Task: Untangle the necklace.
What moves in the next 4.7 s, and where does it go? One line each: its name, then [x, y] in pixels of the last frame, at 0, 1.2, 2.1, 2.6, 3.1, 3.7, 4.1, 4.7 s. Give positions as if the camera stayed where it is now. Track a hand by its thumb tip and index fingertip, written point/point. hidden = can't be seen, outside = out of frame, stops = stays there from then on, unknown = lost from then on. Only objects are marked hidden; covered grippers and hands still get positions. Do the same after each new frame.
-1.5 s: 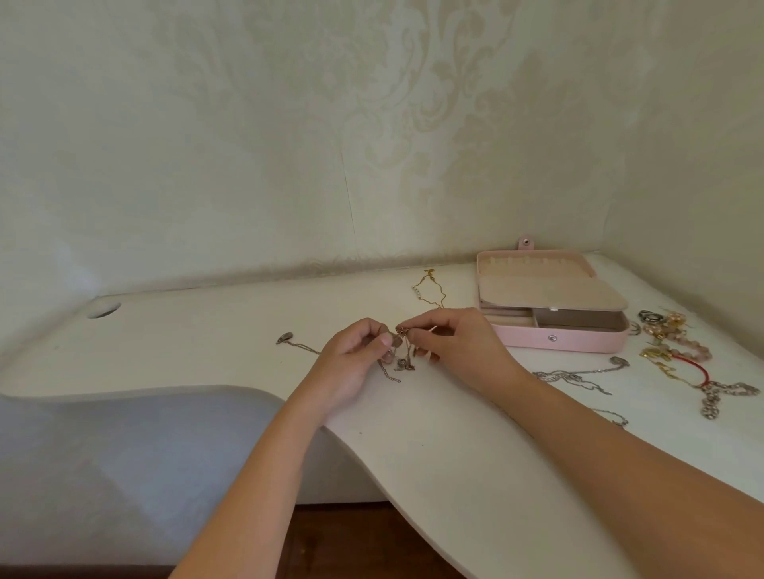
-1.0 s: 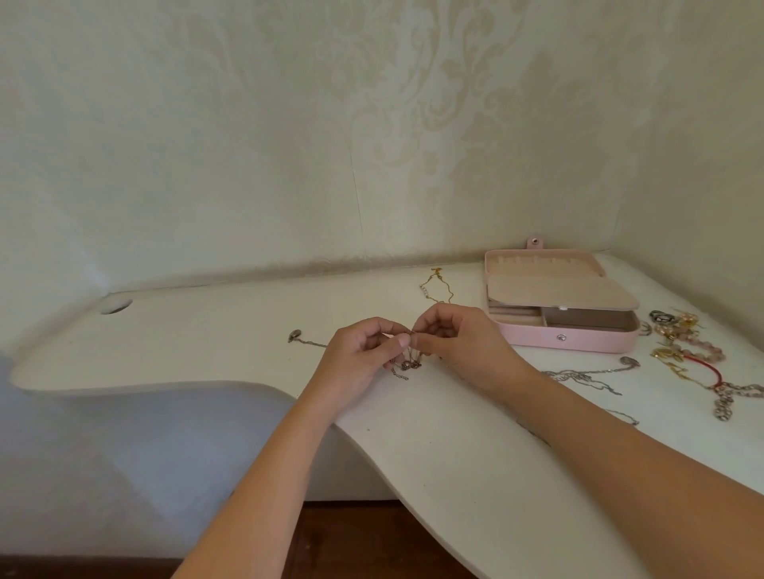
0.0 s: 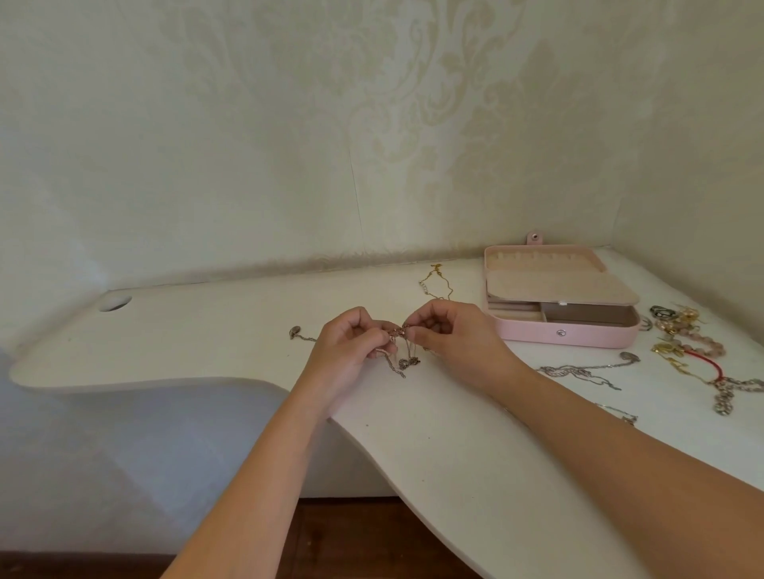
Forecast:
tangled silver necklace: [402, 350] [397, 355] [400, 358] [399, 355] [391, 356] [391, 362] stops
left hand: [384, 337]/[376, 342] [402, 310]/[393, 344] [409, 330]/[408, 341] [400, 323]/[396, 341] [386, 312]/[383, 340] [396, 318]/[396, 341] [401, 333]/[405, 341] [387, 311]/[386, 339]
right hand: [403, 333]/[405, 329] [403, 338]/[403, 336] [414, 325]/[408, 333] [414, 313]/[415, 321] [415, 340]/[404, 336] [415, 323]/[415, 327] [420, 317]/[421, 321] [407, 333]/[415, 324]

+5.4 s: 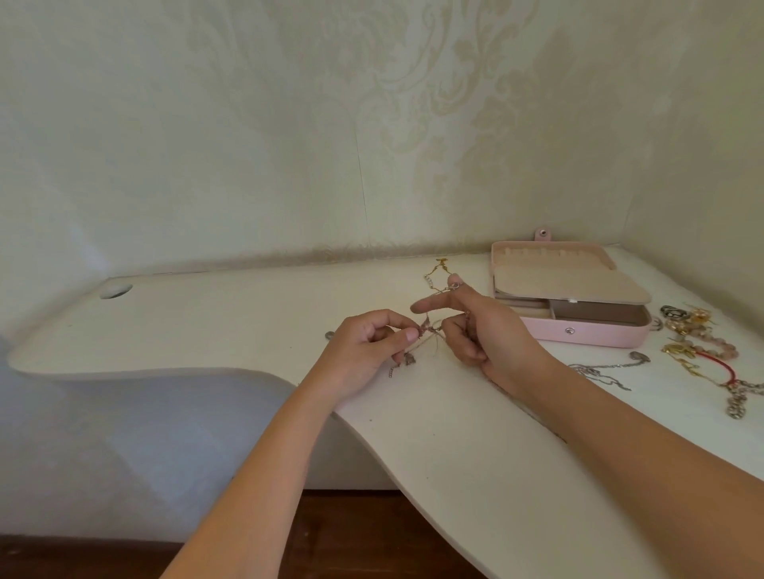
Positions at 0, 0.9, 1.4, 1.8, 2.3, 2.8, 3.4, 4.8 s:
tangled silver necklace: [420, 339] [421, 342] [414, 341] [411, 350] [409, 355] [411, 354] [410, 357] [466, 307]
left hand: [417, 331]/[421, 331] [420, 325]/[424, 325] [410, 328]/[413, 335] [409, 326]/[410, 331] [409, 329]/[408, 331] [407, 324]/[414, 332] [408, 323]/[415, 340] [316, 338]/[341, 334]
right hand: [450, 279]/[413, 314] [448, 286]/[413, 285] [435, 292]/[406, 296] [432, 295]/[403, 290] [413, 334]/[403, 285] [407, 335]/[400, 269] [418, 336]/[397, 267] [488, 277]/[486, 245]

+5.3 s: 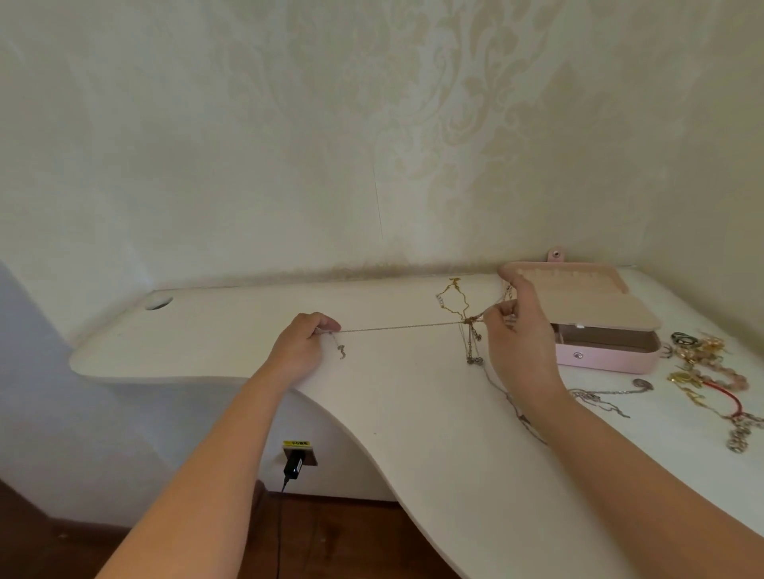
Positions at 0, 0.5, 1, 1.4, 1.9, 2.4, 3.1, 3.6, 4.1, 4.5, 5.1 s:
tangled silver necklace: [470, 333] [444, 350] [448, 350] [449, 355] [450, 359] [458, 347] [453, 358] [451, 360] [449, 366] [445, 366] [450, 371]
left hand: [310, 337]/[337, 331] [294, 324]/[320, 302] [409, 329]/[424, 303] [444, 340]/[448, 336] [450, 335]/[444, 342] [451, 343]/[452, 341] [447, 343]/[447, 343] [431, 326]/[444, 341] [429, 329]/[437, 344] [411, 315]/[416, 326] [408, 309]/[415, 317]
right hand: [497, 308]/[498, 266] [456, 334]/[460, 289] [449, 328]/[463, 281] [449, 328]/[464, 283] [455, 338]/[456, 324] [467, 313]/[471, 286] [450, 335]/[443, 332] [451, 341]/[441, 335] [438, 349]/[439, 345] [441, 361]/[437, 358] [442, 361]/[440, 355]

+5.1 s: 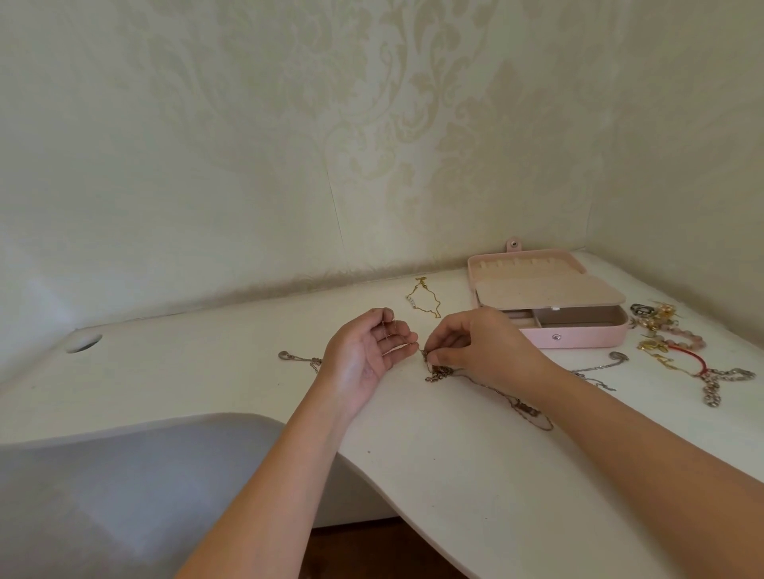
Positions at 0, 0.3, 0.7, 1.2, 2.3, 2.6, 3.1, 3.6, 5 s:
tangled silver necklace: [437, 371] [436, 373] [432, 376] [428, 381] [413, 372] [429, 358] [453, 363] [445, 359] [444, 362]
left hand: [385, 312]/[394, 319] [395, 317]/[406, 326] [400, 323]/[410, 332] [400, 323]/[409, 334] [402, 324]/[403, 339] [406, 313]/[390, 342] [430, 353]/[406, 343] [427, 342]/[395, 342] [420, 332]/[387, 334]
right hand: [427, 361]/[426, 355] [428, 360]/[431, 355] [422, 343]/[432, 340] [418, 374]/[413, 365] [416, 378]/[415, 371] [448, 349]/[433, 350] [437, 346]/[441, 344] [442, 340]/[432, 339] [428, 337]/[423, 330]

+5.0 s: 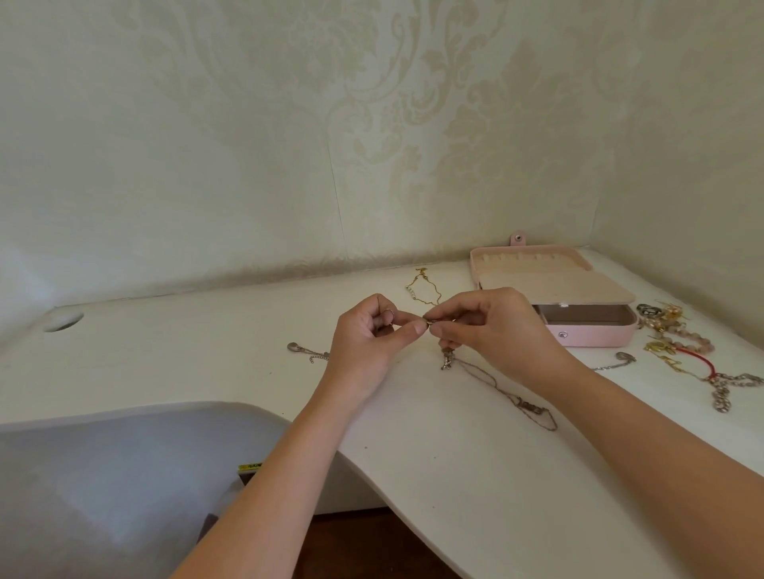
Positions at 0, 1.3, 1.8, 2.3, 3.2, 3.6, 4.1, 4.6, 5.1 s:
left hand: [423, 324]/[388, 324] [426, 322]/[430, 315] [420, 317]/[426, 313] [420, 317]/[426, 314] [426, 318]/[424, 314] [424, 314]/[425, 316] [420, 316]/[424, 312] stops
right hand: [431, 330]/[427, 322] [440, 315]/[432, 319] [438, 315]/[430, 318] [437, 319]/[433, 318] [440, 317]/[432, 318] [440, 320]/[434, 327] [436, 320]/[430, 327] [434, 321]/[432, 322] [432, 327]/[432, 319]

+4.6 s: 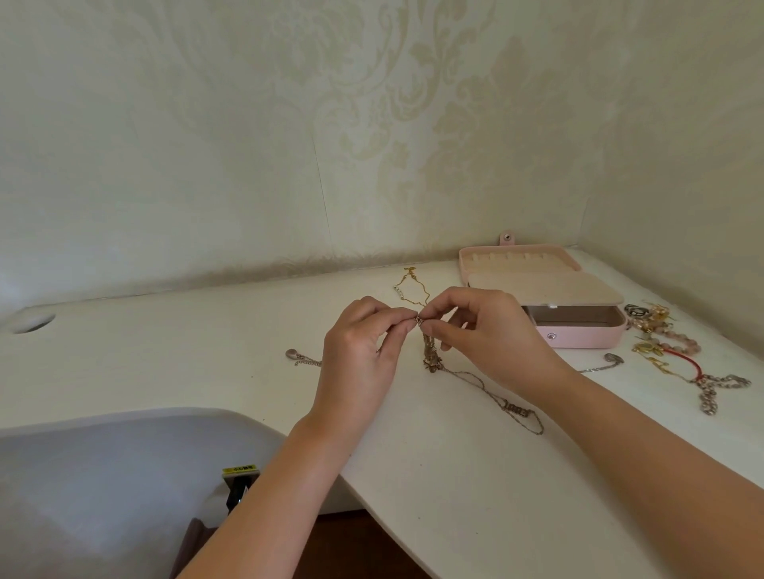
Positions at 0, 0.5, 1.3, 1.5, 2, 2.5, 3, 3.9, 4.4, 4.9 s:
tangled silver necklace: [431, 353] [438, 354] [433, 358] [431, 356] [434, 358] [429, 356] [443, 344] [446, 318] [438, 320] [437, 314]
left hand: [405, 318]/[409, 311] [406, 314]/[407, 308] [407, 313]/[410, 310] [405, 315]/[410, 309] [404, 319]/[412, 311] [407, 320]/[415, 311] [431, 323]/[422, 309] [419, 374]/[412, 370] [411, 299]/[386, 356] [395, 295]/[369, 334]
right hand: [421, 323]/[419, 324] [419, 329]/[419, 321] [426, 321]/[424, 324] [422, 323]/[418, 323] [423, 319]/[415, 331] [423, 320]/[419, 325] [438, 323]/[436, 328] [455, 276]/[452, 311] [487, 292]/[461, 291] [444, 303]/[449, 308]

